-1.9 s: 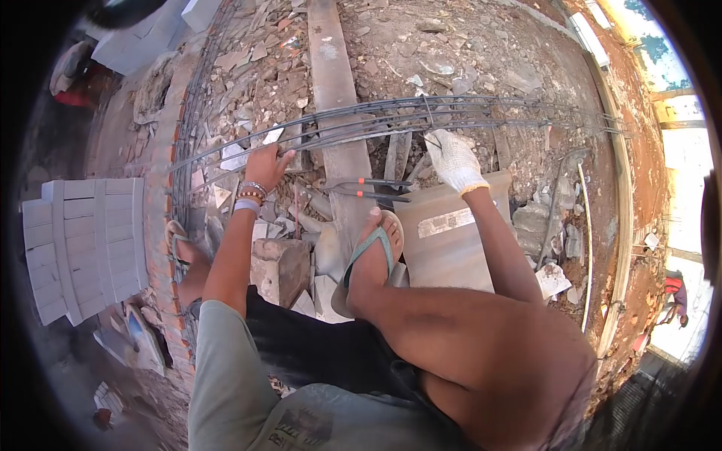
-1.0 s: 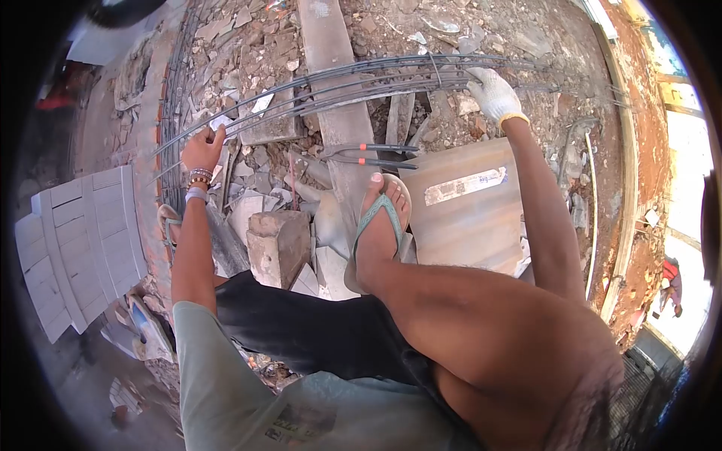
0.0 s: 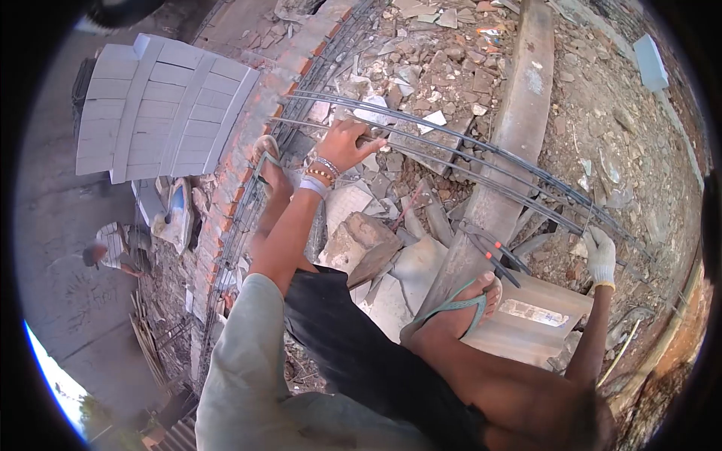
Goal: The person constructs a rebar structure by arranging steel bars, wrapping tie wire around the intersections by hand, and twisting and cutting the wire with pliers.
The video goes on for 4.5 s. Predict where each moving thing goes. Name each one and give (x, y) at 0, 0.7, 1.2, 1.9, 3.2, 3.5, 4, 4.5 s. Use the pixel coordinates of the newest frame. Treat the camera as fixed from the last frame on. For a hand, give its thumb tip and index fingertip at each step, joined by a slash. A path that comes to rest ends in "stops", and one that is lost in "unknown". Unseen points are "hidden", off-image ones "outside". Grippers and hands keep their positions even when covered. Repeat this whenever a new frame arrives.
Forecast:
bundle of long steel rebar rods: (468, 159) (464, 158) (519, 183) (548, 205) (550, 198) (544, 196) stops
left hand: (381, 143)/(365, 136) (389, 151)/(372, 141) (404, 160)/(385, 149) (463, 184)/(432, 169) (471, 188)/(450, 172) (459, 185)/(444, 173) (466, 188)/(453, 172) (463, 187)/(450, 163)

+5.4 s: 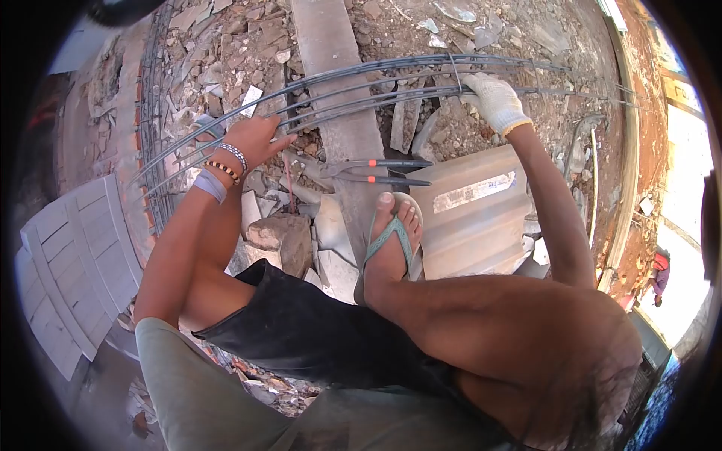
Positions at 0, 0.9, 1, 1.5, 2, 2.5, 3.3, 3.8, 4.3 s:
bundle of long steel rebar rods: (363, 86) (369, 83) (369, 83) (366, 83) (369, 83) (367, 83) (411, 141) (403, 119) (431, 122)
left hand: (293, 137)/(270, 130) (296, 128)/(276, 140) (296, 126)/(274, 141) (292, 124)/(271, 139) (292, 123)/(269, 139) (289, 128)/(273, 136) (223, 135)/(194, 150) (242, 152)/(215, 169) (226, 151)/(205, 178)
right hand: (469, 96)/(466, 83) (465, 94)/(470, 91) (459, 87)/(469, 91) (451, 83)/(465, 84) (451, 83)/(467, 83) (464, 69)/(476, 78) (624, 149)/(601, 130) unknown

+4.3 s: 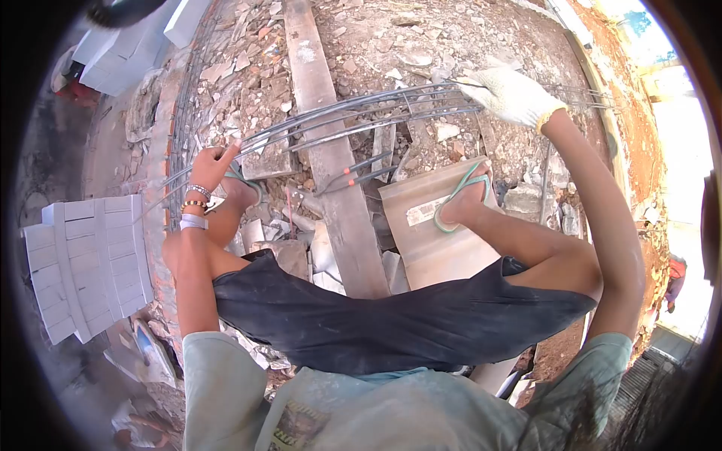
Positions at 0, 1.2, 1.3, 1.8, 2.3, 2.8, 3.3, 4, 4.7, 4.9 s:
bundle of long steel rebar rods: (359, 113) (343, 115) (344, 116) (342, 117) (342, 118) (347, 115) (351, 114) (351, 115) (359, 113) (362, 112)
left hand: (239, 145)/(223, 167) (261, 137)/(236, 154) (263, 139)/(238, 160) (281, 142)/(259, 157) (295, 153)/(282, 147) (295, 152)/(281, 149) (298, 149)/(286, 146) (296, 153)/(287, 149) (299, 149)/(289, 146) (300, 148)/(289, 145)
right hand: (463, 89)/(469, 83) (419, 103)/(424, 106) (418, 102)/(424, 104) (413, 113)/(415, 107) (417, 118)/(419, 107) (418, 117)/(421, 107) (421, 115)/(419, 108) (429, 119)/(419, 108) stops

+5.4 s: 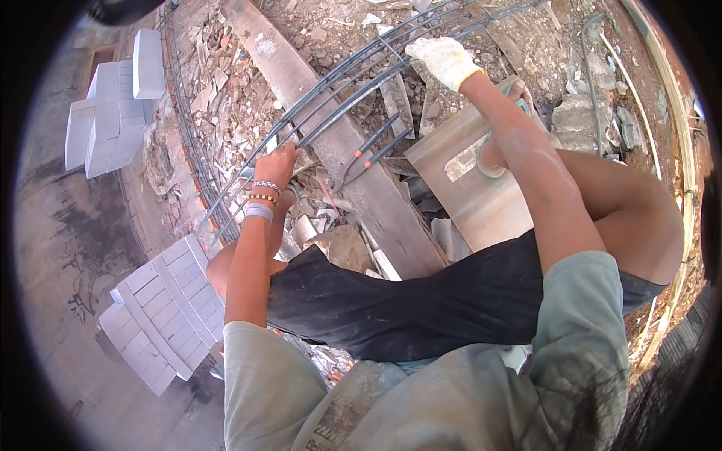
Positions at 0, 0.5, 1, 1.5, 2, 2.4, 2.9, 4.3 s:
bundle of long steel rebar rods: (347, 81) (346, 80) (348, 79) (342, 84) (337, 88) (332, 94) (342, 87) (315, 107)
left hand: (299, 153)/(289, 153) (303, 151)/(289, 153) (303, 152)/(292, 148) (301, 139)/(290, 159) (307, 147)/(292, 159) (304, 147)/(292, 152) (305, 146)/(291, 152) (232, 132)/(246, 156)
right hand: (423, 56)/(409, 50) (418, 55)/(411, 50) (415, 57)/(408, 51) (388, 61)/(419, 54) (385, 56)/(407, 46) (424, 22)/(447, 22) (446, 74)/(446, 71) (279, 87)/(284, 78)

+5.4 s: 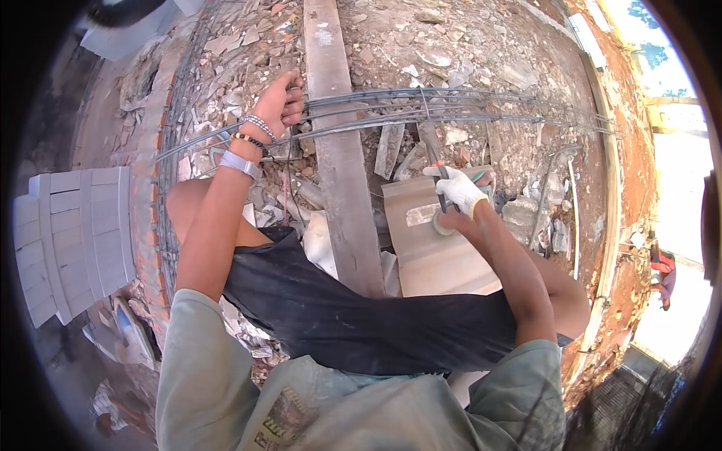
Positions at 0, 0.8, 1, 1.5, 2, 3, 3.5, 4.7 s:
bundle of long steel rebar rods: (363, 108) (363, 108) (363, 108) (363, 108) (363, 108) (339, 107) (334, 111) (366, 109)
pliers with black and orange handles: (439, 161) (442, 155) (442, 153) (439, 156) (440, 154) (441, 154) (456, 145) (462, 134)
thin tie wire: (291, 113) (292, 117) (293, 114) (293, 112) (295, 112) (317, 126) (316, 129) hidden
left hand: (296, 70)/(298, 84) (298, 72)/(301, 88) (299, 71)/(303, 87) (303, 73)/(306, 88) (308, 74)/(311, 89) (385, 107)/(372, 114) (385, 101)/(370, 107) (432, 86)/(417, 87)
right hand: (442, 189)/(428, 174) (444, 179)/(433, 165) (445, 176)/(435, 160) (443, 180)/(435, 170) (440, 172)/(437, 165) (435, 168)/(443, 160) (458, 157)/(466, 141) (471, 144)/(471, 127)

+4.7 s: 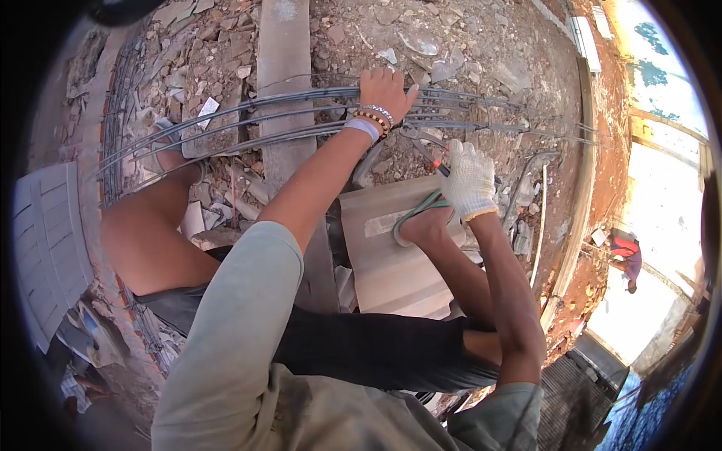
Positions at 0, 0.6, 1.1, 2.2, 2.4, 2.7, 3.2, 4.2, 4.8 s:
bundle of long steel rebar rods: (327, 109) (324, 110) (324, 111) (318, 110) (319, 109) (314, 111) (304, 111) (320, 105) (315, 109)
pliers with black and orange handles: (441, 158) (441, 155) (448, 143) (437, 103) (445, 100) (445, 97) (443, 109) (440, 74) (439, 99)
left hand: (414, 90)/(395, 85) (416, 96)/(393, 86) (407, 95)/(395, 83) (412, 82)/(396, 87) (415, 81)/(396, 84) (415, 81)/(395, 84) (414, 77)/(393, 56) (451, 95)/(418, 84) (444, 116)/(420, 113)
right hand: (449, 171)/(454, 151) (449, 170)/(455, 155) (460, 149)/(458, 131) (440, 102)/(428, 79) (458, 98)/(438, 80) (457, 95)/(435, 75) (456, 106)/(443, 86) (451, 74)/(424, 48) (446, 88)/(424, 73)

